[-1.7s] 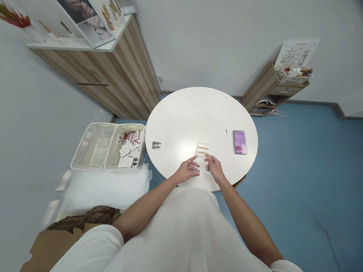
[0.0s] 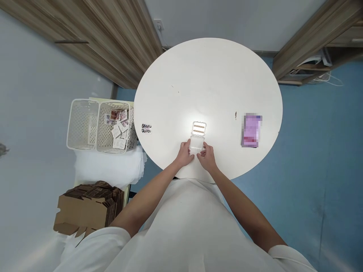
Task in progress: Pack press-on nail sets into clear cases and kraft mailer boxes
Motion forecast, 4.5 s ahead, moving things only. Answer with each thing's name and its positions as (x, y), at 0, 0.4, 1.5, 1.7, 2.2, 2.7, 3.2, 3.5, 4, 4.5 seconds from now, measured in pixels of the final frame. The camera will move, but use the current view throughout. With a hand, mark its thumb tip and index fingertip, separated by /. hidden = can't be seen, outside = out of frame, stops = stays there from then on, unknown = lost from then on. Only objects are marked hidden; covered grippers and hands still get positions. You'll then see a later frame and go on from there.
clear plastic hinged case: (198, 138) (197, 137) (197, 135) (197, 135) (197, 135) (197, 135) (197, 135) (197, 135) (197, 135) (189, 148)
card of dark press-on nails: (146, 128) (146, 128) (150, 130) (148, 130) (154, 134) (192, 146) (196, 142) (196, 143) (197, 142) (188, 154)
left hand: (194, 156)/(190, 139) (194, 158)/(189, 140) (148, 136)/(147, 124) (147, 136)/(146, 124) (152, 140)/(151, 125) (187, 154)/(189, 138) (191, 150)/(194, 135) (191, 150)/(195, 135) (191, 149)/(189, 137) (183, 153)/(185, 148)
right hand: (199, 155)/(203, 142) (197, 154)/(206, 142) (153, 136)/(155, 124) (153, 136)/(154, 126) (158, 142)/(160, 128) (196, 154)/(198, 140) (200, 150)/(202, 138) (200, 150)/(202, 138) (200, 151)/(206, 136) (192, 159)/(200, 145)

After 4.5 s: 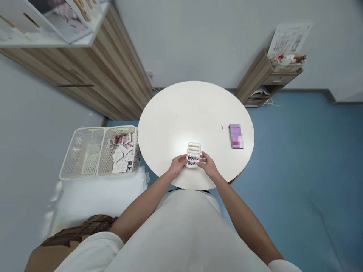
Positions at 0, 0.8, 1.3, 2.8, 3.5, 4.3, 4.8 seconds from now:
clear plastic hinged case: (193, 155) (188, 166) (188, 167) (194, 161) (151, 149) (150, 144) (149, 144)
card of dark press-on nails: (193, 160) (186, 172) (188, 168) (194, 161) (151, 149) (150, 144) (149, 144)
left hand: (189, 160)/(189, 156) (178, 171)/(182, 165) (182, 168)/(183, 162) (193, 169)/(187, 158) (150, 155)/(146, 150) (149, 153)/(146, 146) (149, 153)/(143, 145)
right hand: (198, 163)/(201, 152) (194, 164)/(192, 157) (199, 170)/(197, 161) (198, 165)/(200, 156) (153, 156)/(158, 146) (154, 153)/(157, 141) (153, 154)/(158, 140)

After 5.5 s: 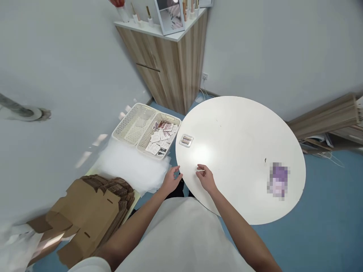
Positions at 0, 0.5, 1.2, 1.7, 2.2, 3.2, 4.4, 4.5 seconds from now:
white foam wrapping sheet: (135, 164) (135, 164) (135, 164) (135, 164) (130, 165) (138, 170) (221, 171) (221, 170)
left hand: (182, 174)/(181, 166) (166, 188)/(166, 180) (138, 188)/(138, 181) (139, 168)/(143, 167) (139, 167)/(140, 169) (134, 183)/(133, 177) (206, 177)/(203, 166) (207, 178)/(203, 166)
right hand: (198, 172)/(198, 165) (183, 180)/(182, 174) (150, 182)/(152, 174) (151, 173)/(149, 164) (150, 169)/(147, 160) (140, 171)/(139, 164) (235, 186)/(236, 177) (235, 187)/(237, 177)

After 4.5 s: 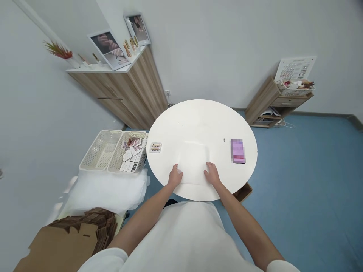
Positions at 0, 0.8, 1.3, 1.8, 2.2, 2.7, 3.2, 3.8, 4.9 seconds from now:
clear plastic hinged case: (155, 147) (155, 147) (155, 147) (158, 149) (181, 156) (196, 168) (194, 172) stops
card of dark press-on nails: (155, 147) (155, 147) (155, 147) (158, 149) (181, 156) (196, 168) (194, 172) (192, 172) hidden
left hand: (181, 173)/(176, 165) (187, 176)/(186, 166) (160, 160)/(152, 151) (155, 158)/(153, 150) (174, 165)/(176, 155) (187, 179)/(191, 171) (186, 181)/(190, 175) (186, 183)/(190, 176) (187, 176)/(191, 174)
right hand: (206, 171)/(207, 163) (205, 171)/(205, 163) (169, 157)/(172, 152) (157, 154)/(161, 150) (181, 165)/(184, 158) (201, 179)/(199, 172) (198, 183)/(198, 175) (195, 179)/(191, 172) (199, 179)/(196, 174)

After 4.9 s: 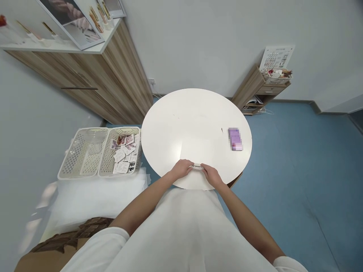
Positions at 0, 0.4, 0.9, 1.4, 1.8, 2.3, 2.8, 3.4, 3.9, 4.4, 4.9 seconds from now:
white foam wrapping sheet: (195, 155) (195, 153) (195, 152) (196, 152) (196, 154) (194, 151) (193, 151) (188, 159) (192, 159) stops
left hand: (192, 168)/(195, 166) (191, 157)/(193, 157) (191, 158)/(194, 151) (196, 169)/(200, 158) (196, 174)/(202, 159) (199, 174)/(201, 158) (193, 172)/(197, 160) (182, 166)/(175, 163) (189, 169)/(189, 171) (189, 173)/(190, 167) (190, 174)/(192, 163)
right hand: (204, 170)/(200, 165) (203, 157)/(200, 157) (203, 155)/(200, 155) (210, 157)/(213, 152) (209, 162)/(218, 159) (205, 153)/(205, 154) (200, 159)/(199, 153) (193, 170)/(192, 163) (192, 171)/(191, 165) (193, 167)/(193, 162) (192, 179)/(188, 169)

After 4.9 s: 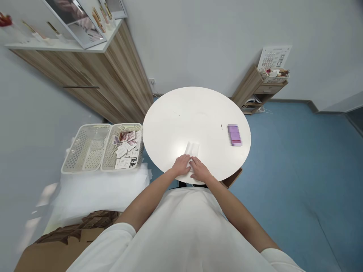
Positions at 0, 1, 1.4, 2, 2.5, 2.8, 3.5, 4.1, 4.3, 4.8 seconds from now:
white foam wrapping sheet: (192, 154) (189, 159) (190, 159) (190, 160) (175, 156) (157, 144) (152, 138) stops
left hand: (190, 168)/(193, 158) (184, 162)/(184, 159) (186, 165)/(186, 159) (187, 165)/(181, 157) (174, 165)/(168, 158) (158, 154)/(153, 147) (154, 153)/(148, 145) (153, 179)/(151, 174) (147, 185)/(146, 181) (116, 227)/(115, 220)
right hand: (192, 174)/(189, 165) (194, 163)/(193, 156) (192, 170)/(192, 163) (194, 168)/(196, 159) (179, 164)/(180, 155) (160, 152)/(163, 143) (159, 151)/(163, 142) (167, 170)/(165, 166) (161, 176)/(159, 175) (127, 213)/(130, 209)

